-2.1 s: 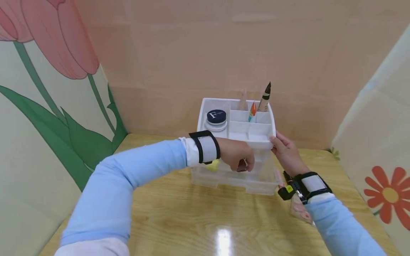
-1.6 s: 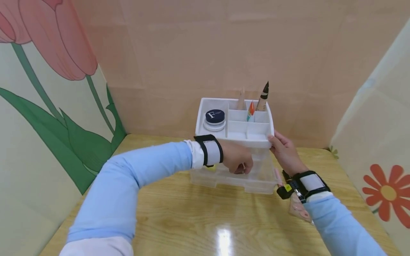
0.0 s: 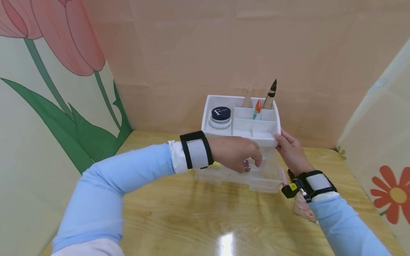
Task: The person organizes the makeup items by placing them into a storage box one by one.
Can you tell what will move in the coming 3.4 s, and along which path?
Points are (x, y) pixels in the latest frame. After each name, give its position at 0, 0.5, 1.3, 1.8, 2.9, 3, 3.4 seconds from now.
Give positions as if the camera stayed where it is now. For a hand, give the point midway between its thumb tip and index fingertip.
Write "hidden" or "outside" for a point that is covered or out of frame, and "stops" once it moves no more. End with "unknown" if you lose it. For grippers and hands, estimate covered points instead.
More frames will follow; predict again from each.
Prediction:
clear plastic drawer: (238, 176) (239, 175) (238, 173) (239, 164) (239, 152) stops
left hand: (262, 170) (259, 178) (261, 178) (261, 170) (257, 147) stops

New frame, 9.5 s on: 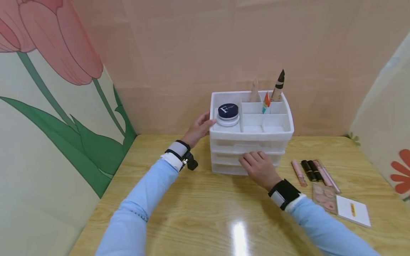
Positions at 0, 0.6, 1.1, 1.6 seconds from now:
clear plastic drawer: (247, 159) (247, 164) (248, 170) (249, 178)
right hand: (254, 159) (256, 171) (258, 182) (259, 191)

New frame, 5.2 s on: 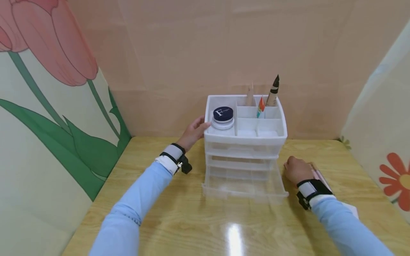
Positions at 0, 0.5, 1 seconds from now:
pink cosmetic tube: (286, 167) (294, 161) (310, 140)
right hand: (297, 165) (303, 157) (318, 138)

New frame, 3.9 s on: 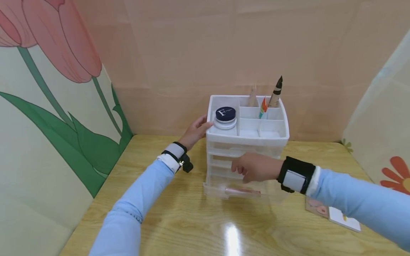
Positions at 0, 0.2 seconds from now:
right hand: (249, 178) (259, 173)

